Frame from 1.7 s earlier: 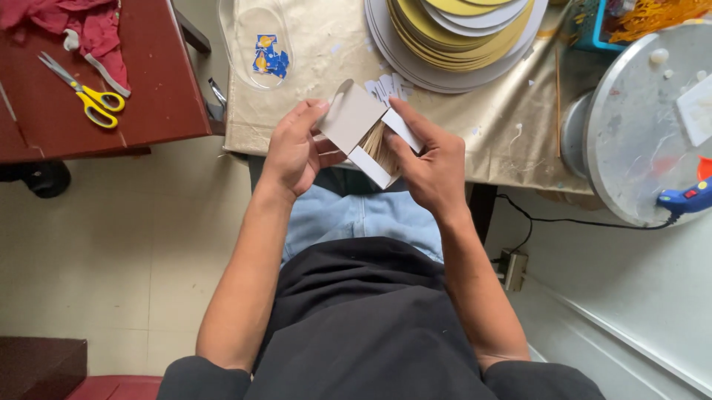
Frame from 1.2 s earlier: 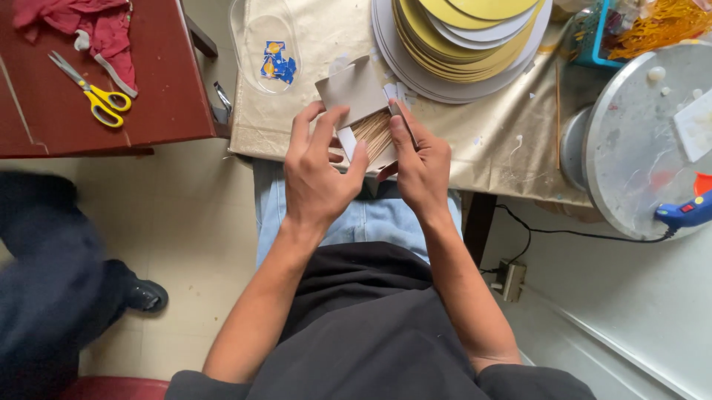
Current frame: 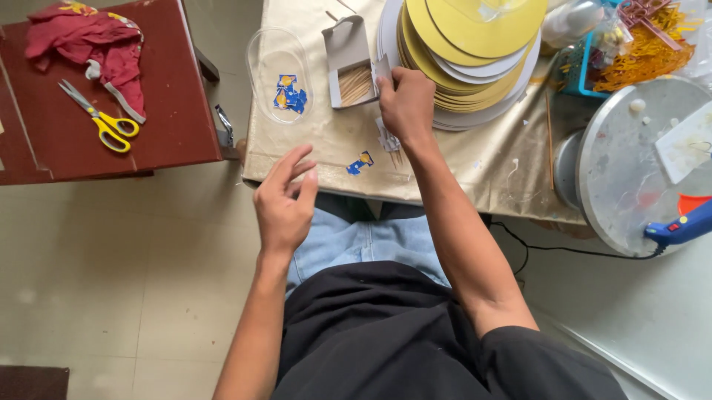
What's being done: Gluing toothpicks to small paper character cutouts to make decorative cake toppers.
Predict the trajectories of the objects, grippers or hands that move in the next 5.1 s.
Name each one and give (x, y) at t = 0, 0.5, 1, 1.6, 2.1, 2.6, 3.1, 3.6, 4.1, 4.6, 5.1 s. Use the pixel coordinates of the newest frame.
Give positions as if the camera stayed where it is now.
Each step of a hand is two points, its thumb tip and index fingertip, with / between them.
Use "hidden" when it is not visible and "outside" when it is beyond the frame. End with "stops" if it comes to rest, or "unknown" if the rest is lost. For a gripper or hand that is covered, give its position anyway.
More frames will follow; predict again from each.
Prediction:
paper number one cutout: (359, 163) (359, 163) (359, 163) (359, 163) (359, 163) (345, 185) (332, 166) (319, 144) (329, 154) (325, 154) (310, 173)
left hand: (314, 173)/(306, 143) (306, 232)/(305, 212) (518, 295)/(534, 263) (504, 354)/(520, 335) (176, 296)/(182, 307) (237, 285)/(235, 296) (337, 201)/(337, 199) (325, 177)/(326, 180) (329, 162)/(320, 144) (324, 159)/(319, 149) (305, 178)/(306, 169)
right hand: (379, 76)/(390, 93) (432, 177)/(443, 149) (485, 296)/(484, 267) (441, 333)/(422, 290) (394, 301)/(383, 274) (350, 196)/(349, 170) (348, 192)/(354, 190) (332, 183)/(340, 180) (341, 97)/(343, 102) (342, 98)/(342, 95) (345, 87)/(345, 86)

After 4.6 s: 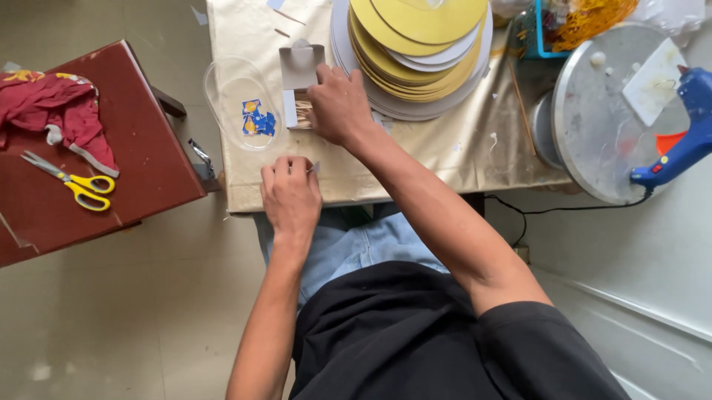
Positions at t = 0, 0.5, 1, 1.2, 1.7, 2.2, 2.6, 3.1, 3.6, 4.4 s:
paper number one cutout: (314, 169) (304, 191) (346, 192) (385, 169) (493, 229) (604, 300) (605, 300) (614, 313) (623, 326) (475, 231)
wooden toothpick: hidden (316, 103) (407, 175) (456, 215) (579, 313) (617, 329) (620, 323) hidden hidden (474, 233)
blue hot glue gun: (696, 128) (696, 128) (696, 128) (696, 128) (696, 128) (696, 128) (696, 128) (696, 128) (696, 128) (683, 185)
left hand: (314, 174)/(307, 165) (301, 197)/(300, 188) (340, 199)/(340, 189) (366, 191)/(366, 174) (487, 237)/(485, 227) (586, 316)/(595, 306) (594, 312)/(598, 303) (602, 311)/(603, 304) (614, 341)/(611, 335) (471, 244)/(469, 239)
right hand: (318, 111)/(318, 109) (318, 101)/(319, 100) (394, 141)/(396, 134) (513, 216)/(504, 209) (599, 312)/(592, 300) (663, 348)/(653, 336) (662, 337)/(655, 325) (665, 337)/(660, 322) (637, 350)/(642, 344) (634, 188)/(641, 188)

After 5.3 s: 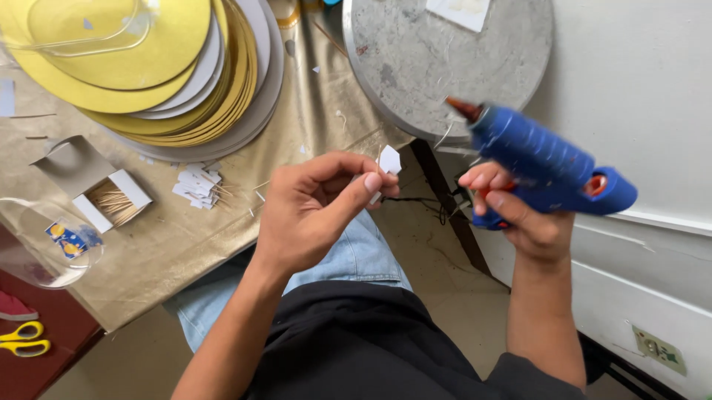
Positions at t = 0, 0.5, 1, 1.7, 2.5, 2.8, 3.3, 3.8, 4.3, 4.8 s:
paper number one cutout: (388, 163) (398, 171) (407, 172) (409, 184) (378, 209) (381, 214) (387, 217) (419, 205) (417, 205) (358, 204)
wooden toothpick: (378, 162) (399, 153) (393, 152) (404, 160) (417, 174) (419, 179) (427, 184) (428, 192) (426, 192) (356, 179)
blue hot glue gun: (542, 164) (530, 202) (562, 183) (522, 211) (527, 225) (534, 232) (552, 226) (555, 242) (553, 223) (565, 10)
left hand: (373, 178)/(384, 173) (391, 178)/(397, 172) (391, 181)/(403, 172) (397, 190)/(408, 178) (406, 205)/(407, 186) (408, 208)/(411, 190) (415, 214)/(417, 194) (416, 219)/(418, 202) (413, 221)/(415, 204) (351, 212)/(357, 202)
right hand: (499, 195)/(499, 181) (485, 222)/(489, 211) (513, 215)/(518, 205) (486, 228)/(489, 214) (496, 235)/(500, 226) (503, 238)/(503, 230) (516, 235)/(515, 226) (518, 244)/(517, 216) (517, 231)/(516, 221) (514, 34)/(531, 7)

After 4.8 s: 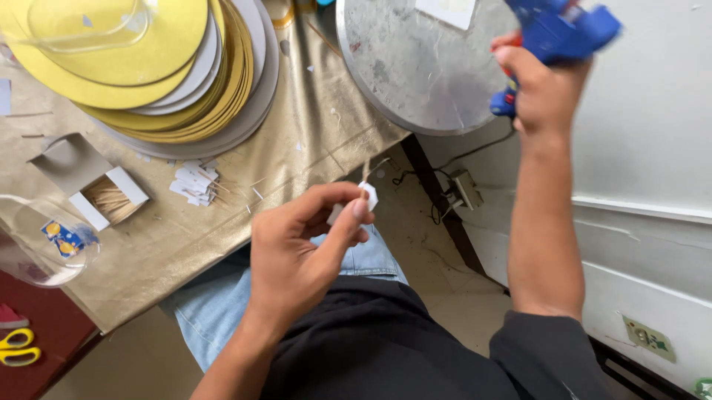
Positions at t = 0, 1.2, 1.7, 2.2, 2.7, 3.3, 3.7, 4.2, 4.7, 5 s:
paper number one cutout: (366, 198) hidden (324, 195) (321, 200) (336, 205) (344, 203) (343, 200) (342, 203) (339, 201) (335, 204)
wooden toothpick: (365, 174) (349, 204) (378, 217) (347, 220) (352, 217) (346, 219) (343, 215) (342, 216) (340, 214) (336, 215)
blue hot glue gun: (553, 31) (501, 33) stops
left hand: (359, 205)/(364, 197) (348, 230)/(351, 217) (311, 205)/(301, 162) (309, 208)/(320, 193) (320, 214)/(333, 194) (318, 218)/(334, 200) (320, 220)/(331, 198) (320, 224)/(330, 200) (320, 224)/(327, 201) (314, 222)/(324, 200)
right hand: (507, 52)/(522, 29) (361, 222)/(355, 211) (394, 212)/(393, 204) (356, 233)/(369, 223) (363, 223)/(396, 232) (363, 220)/(397, 222) (358, 218)/(395, 226) (359, 217)/(396, 217) (357, 214)/(395, 214) (353, 215)/(391, 219)

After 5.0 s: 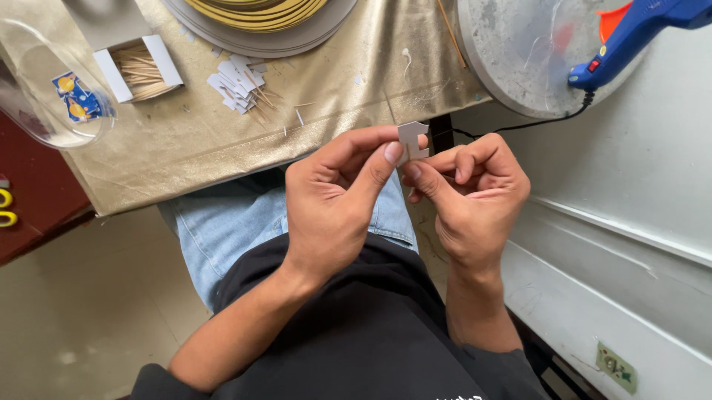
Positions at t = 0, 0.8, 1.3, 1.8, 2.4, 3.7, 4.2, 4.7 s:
paper number one cutout: (412, 141) (323, 148) (240, 85) (220, 83) hidden hidden hidden hidden
wooden toothpick: (408, 154) (333, 165) (255, 102) (234, 97) hidden hidden hidden hidden
wooden toothpick: hidden hidden hidden hidden hidden (344, 128) (355, 128) (365, 142)
clear oval plastic container: (53, 83) (53, 83) (53, 83) (53, 83) (53, 83) (17, 72) (30, 56) (56, 80)
left hand: (391, 151)/(405, 132) (307, 157)/(318, 138) (168, 142)/(165, 130) (187, 139)/(179, 135) (196, 147)/(183, 144) (76, 88)/(67, 64) (96, 88)/(77, 38) (92, 100)/(61, 19)
right hand: (419, 162)/(461, 176) (348, 178)/(346, 163) (262, 108)/(270, 104) (235, 99)/(248, 92) (155, 69)/(158, 70) (346, 132)/(341, 111) (358, 133)/(355, 113) (367, 143)/(365, 124)

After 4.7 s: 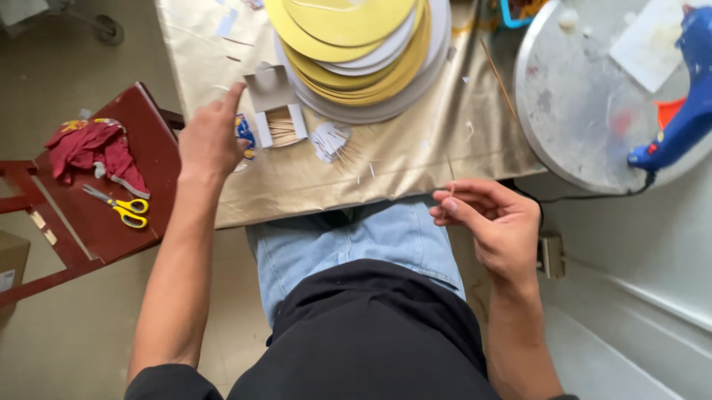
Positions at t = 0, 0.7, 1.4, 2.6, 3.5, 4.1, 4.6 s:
blue hot glue gun: (692, 111) (692, 111) (692, 111) (692, 111) outside outside (700, 276)
wooden toothpick: (449, 198) (450, 203) (446, 199) (442, 195) (427, 169) (442, 161) (555, 167)
paper number one cutout: hidden hidden hidden hidden (431, 184) (451, 189) (530, 215)
left hand: (240, 139)/(240, 85) (248, 152)/(246, 93) (235, 155)/(237, 122) (427, 209)/(429, 203) (417, 179)/(422, 179) (440, 163)/(440, 167) (524, 173)/(521, 176)
right hand: (452, 198)/(452, 183) (453, 200)/(455, 184) (448, 199)/(447, 186) (441, 208)/(443, 198) (660, 113)/(673, 92) (664, 228)/(659, 208) (628, 306)/(605, 289)

